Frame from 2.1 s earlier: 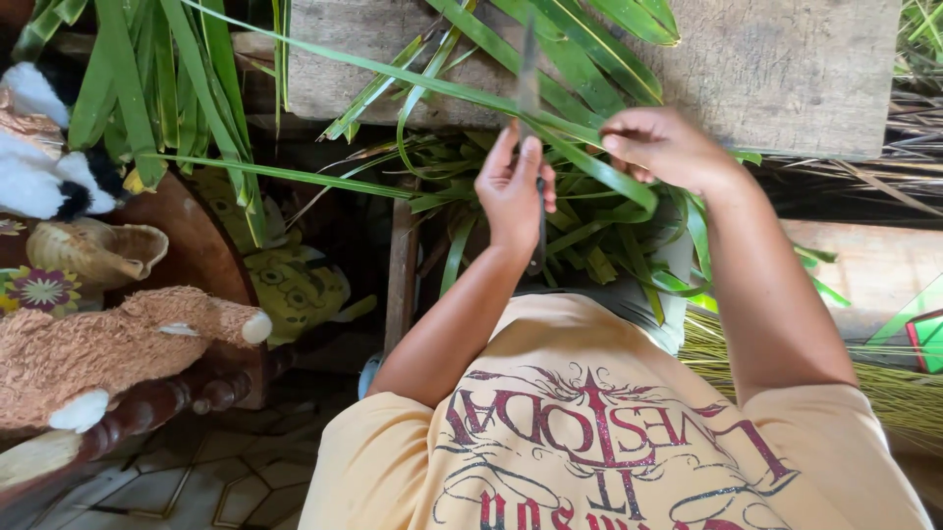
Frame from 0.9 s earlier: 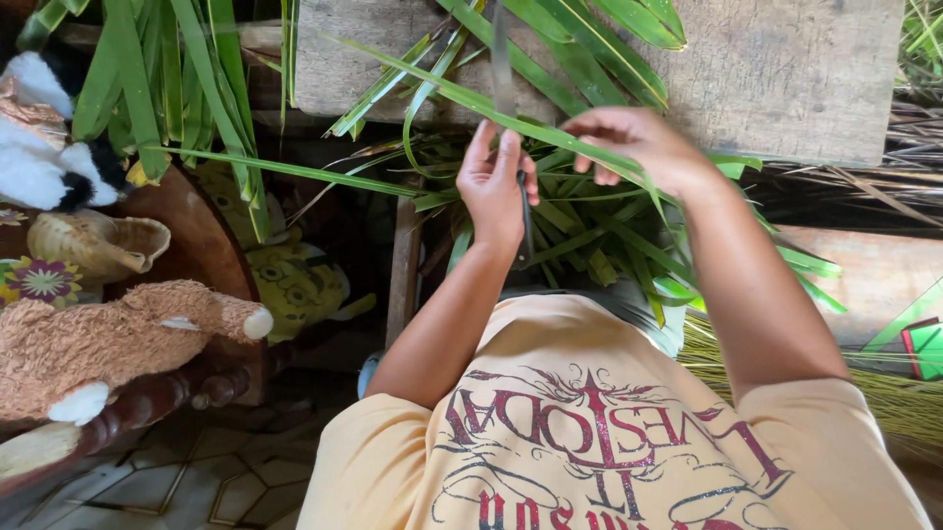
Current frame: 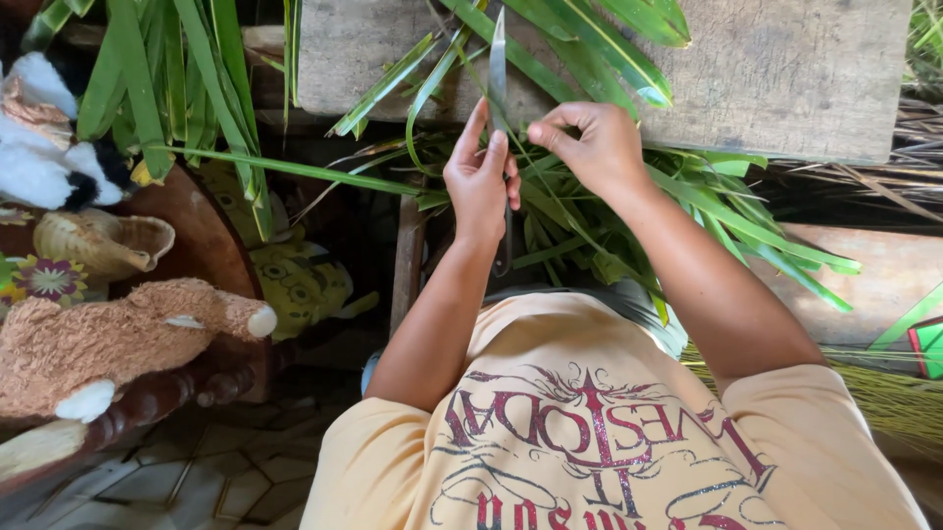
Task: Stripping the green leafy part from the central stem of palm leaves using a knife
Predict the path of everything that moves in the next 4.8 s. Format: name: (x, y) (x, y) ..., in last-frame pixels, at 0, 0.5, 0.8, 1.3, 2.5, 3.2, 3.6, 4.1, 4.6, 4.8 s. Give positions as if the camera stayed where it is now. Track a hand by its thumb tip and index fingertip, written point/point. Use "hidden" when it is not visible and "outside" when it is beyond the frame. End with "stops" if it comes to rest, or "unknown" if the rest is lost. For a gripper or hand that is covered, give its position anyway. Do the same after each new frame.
black-handled knife: (500, 140) (506, 169) (515, 132) (488, 127) (535, 138) (522, 124) (467, 115) (483, 110) (513, 119) (563, 140)
long green palm leaf: (523, 144) (559, 107) (550, 138) (537, 131) (524, 111) (521, 113) (540, 97) (541, 128) (552, 128) (550, 118)
left hand: (502, 138)/(481, 101) (503, 166)/(475, 138) (512, 139)/(503, 100) (483, 121)/(470, 89) (532, 145)/(518, 115) (523, 134)/(506, 99) (475, 107)/(438, 63) (488, 112)/(473, 68) (513, 120)/(506, 78) (558, 152)/(563, 126)
right hand: (535, 135)/(541, 130) (553, 127)/(570, 129) (546, 179)/(543, 141) (591, 164)/(589, 177) (567, 161)/(559, 144) (568, 154)/(544, 120) (594, 147)/(582, 121) (609, 182)/(601, 174) (606, 172)/(602, 178) (595, 177)/(592, 172)

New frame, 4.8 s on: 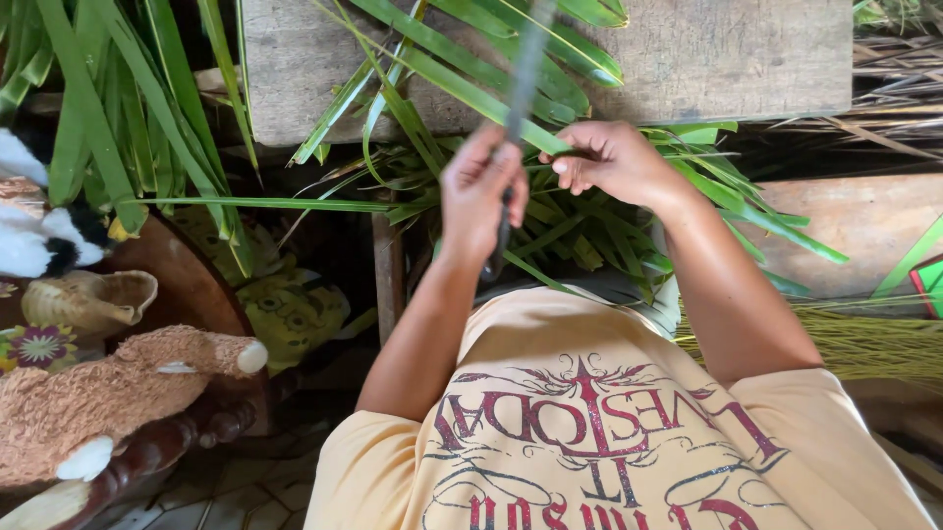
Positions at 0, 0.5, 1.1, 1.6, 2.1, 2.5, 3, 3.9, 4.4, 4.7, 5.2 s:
black-handled knife: (514, 135) (552, 173) (536, 160) (510, 141) (486, 132) (456, 122) (421, 114) (404, 118) (475, 130) (520, 146) (550, 173)
long green palm leaf: (501, 115) (511, 107) (503, 114) (495, 110) (485, 113) (472, 118) (472, 120) (475, 132) (487, 128) (511, 128) (526, 107)
left hand: (511, 148)/(511, 121) (552, 175)/(542, 136) (531, 162)/(521, 137) (509, 149)/(495, 121) (489, 139)/(470, 107) (458, 126)/(438, 97) (423, 117)/(402, 90) (406, 117)/(389, 88) (473, 131)/(469, 101) (516, 152)/(527, 133) (550, 174)/(542, 132)
right hand: (555, 166)/(552, 161) (570, 149)/(563, 154) (551, 151)/(548, 161) (539, 148)/(529, 137) (538, 149)/(530, 132) (548, 150)/(536, 136) (570, 149)/(551, 139) (576, 180)/(570, 177) (565, 177)/(557, 159) (558, 181)/(548, 176) (570, 151)/(577, 167)

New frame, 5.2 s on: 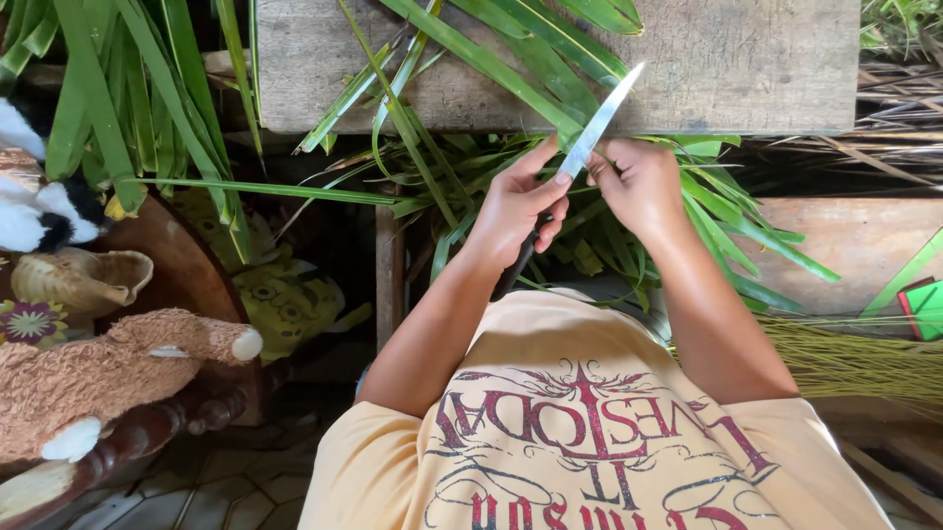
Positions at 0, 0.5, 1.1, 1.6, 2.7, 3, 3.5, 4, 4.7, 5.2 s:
black-handled knife: (566, 177) (557, 167) (534, 152) (510, 133) (528, 144) (514, 137) (540, 158) (505, 134) (492, 111) (553, 166)
long green palm leaf: (545, 109) (548, 121) (528, 124) (513, 123) (579, 123) (593, 133) (619, 183) (619, 196) (660, 204) (660, 213)
left hand: (566, 177)/(560, 135) (557, 165)/(545, 138) (530, 153)/(526, 128) (509, 132)/(503, 107) (527, 148)/(538, 133) (511, 140)/(516, 145) (535, 165)/(529, 116) (511, 138)/(479, 78) (481, 151)/(475, 85) (551, 163)/(547, 135)
right hand: (587, 156)/(592, 172) (581, 160)/(589, 187) (572, 172)/(571, 167) (557, 174)/(552, 173) (587, 151)/(575, 147) (583, 143)/(579, 128) (564, 151)/(555, 154) (577, 178)/(567, 175) (591, 167)/(585, 157) (579, 159)/(570, 157)

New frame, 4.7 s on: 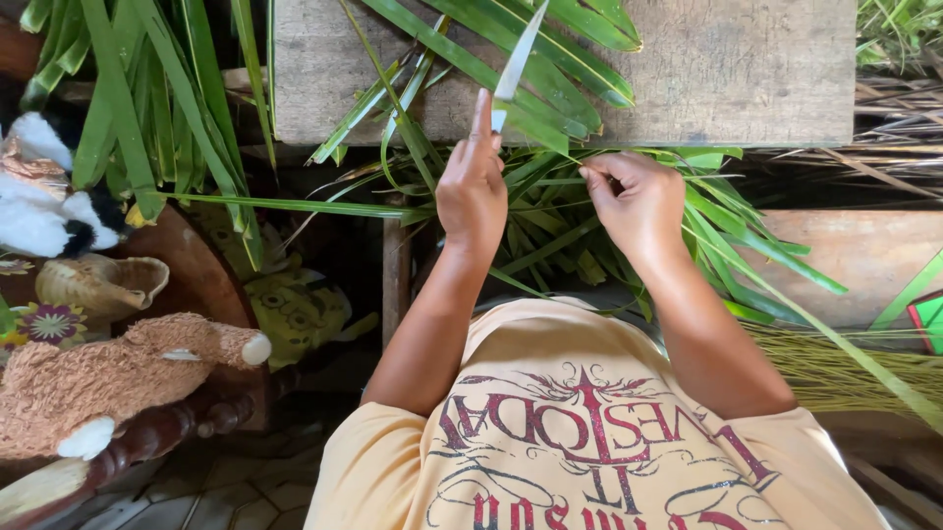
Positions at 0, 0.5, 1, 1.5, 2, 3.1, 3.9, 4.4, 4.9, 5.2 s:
black-handled knife: (497, 121) (557, 174) (502, 143) (484, 151) (586, 229) (639, 227) (453, 150) (472, 159) (490, 176) (486, 167)
long green palm leaf: (663, 211) (663, 220) (670, 233) (691, 239) (724, 258) hidden hidden hidden hidden hidden
long green palm leaf: (464, 62) (464, 62) (464, 62) (464, 62) (464, 62) (464, 62) (464, 62) (402, 80) (411, 64) (431, 65)
left hand: (487, 160)/(481, 96) (556, 171)/(551, 144) (501, 148)/(481, 110) (487, 154)/(473, 121) (596, 245)/(601, 218) (649, 241)/(649, 227) (457, 155)/(458, 142) (475, 160)/(470, 138) (490, 176)/(490, 143) (484, 169)/(486, 134)
right hand: (594, 175)/(588, 164) (582, 167)/(574, 165) (587, 174)/(576, 169) (601, 190)/(598, 187) (662, 253)/(661, 252) (701, 268)/(704, 245) (510, 103)/(514, 74) (518, 137)/(514, 149) (508, 162)/(508, 163) (510, 148)/(508, 161)

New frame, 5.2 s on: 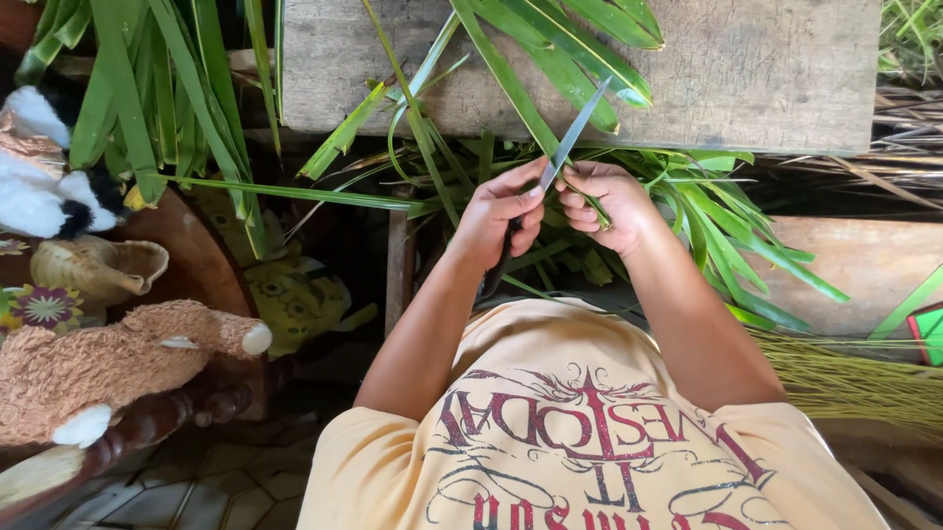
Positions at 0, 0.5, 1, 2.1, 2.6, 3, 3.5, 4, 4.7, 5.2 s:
black-handled knife: (541, 188) (480, 140) (538, 165) (551, 168) (523, 152) (558, 166) (559, 168) (534, 159) (538, 163) (504, 163)
long green palm leaf: (516, 96) (485, 117) (521, 119) (533, 132) (532, 138) (564, 146) (564, 147) (545, 148) (538, 134) (510, 168)
left hand: (540, 191)/(543, 155) (486, 149)/(468, 104) (542, 173)/(526, 136) (556, 172)/(538, 145) (526, 153)/(507, 130) (562, 171)/(547, 146) (562, 173)/(546, 147) (538, 164)/(517, 133) (541, 175)/(525, 135) (509, 162)/(486, 126)
right hand: (567, 170)/(563, 183) (575, 218)/(569, 218) (576, 167)/(567, 160) (595, 166)/(587, 165) (633, 190)/(626, 193) (597, 171)/(590, 171) (584, 161)/(574, 150) (568, 152)/(556, 143) (546, 150)/(553, 157) (525, 210)/(535, 208)

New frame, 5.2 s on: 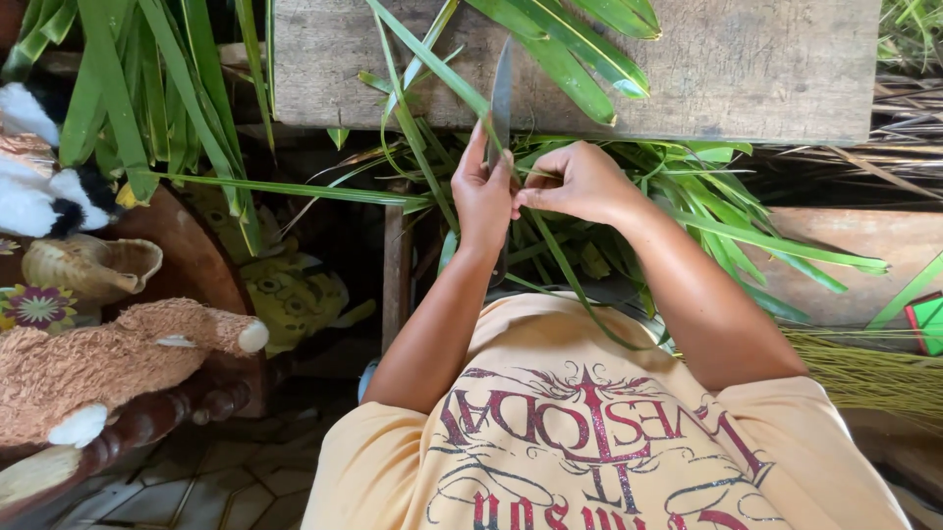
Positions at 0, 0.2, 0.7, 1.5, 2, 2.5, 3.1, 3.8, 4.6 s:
black-handled knife: (500, 155) (469, 161) (447, 121) (562, 170) (523, 142) (503, 132) (544, 159) (558, 160) (567, 173)
long green palm leaf: (504, 159) (550, 132) (522, 141) (531, 103) (514, 99) (512, 121) (520, 112) (530, 120) (541, 109)
left hand: (504, 153)/(480, 117) (471, 161)/(439, 147) (446, 122)/(425, 89) (564, 171)/(553, 130) (526, 147)/(506, 107) (510, 142)/(486, 99) (551, 168)/(537, 117) (558, 170)/(562, 139) (567, 170)/(563, 136)
right hand: (521, 202)/(531, 200) (556, 135)/(552, 142) (581, 178)/(578, 185) (578, 151)/(581, 166) (566, 158)/(559, 137) (575, 177)/(546, 135) (573, 158)/(577, 97) (583, 168)/(582, 172) (582, 157)/(592, 174)

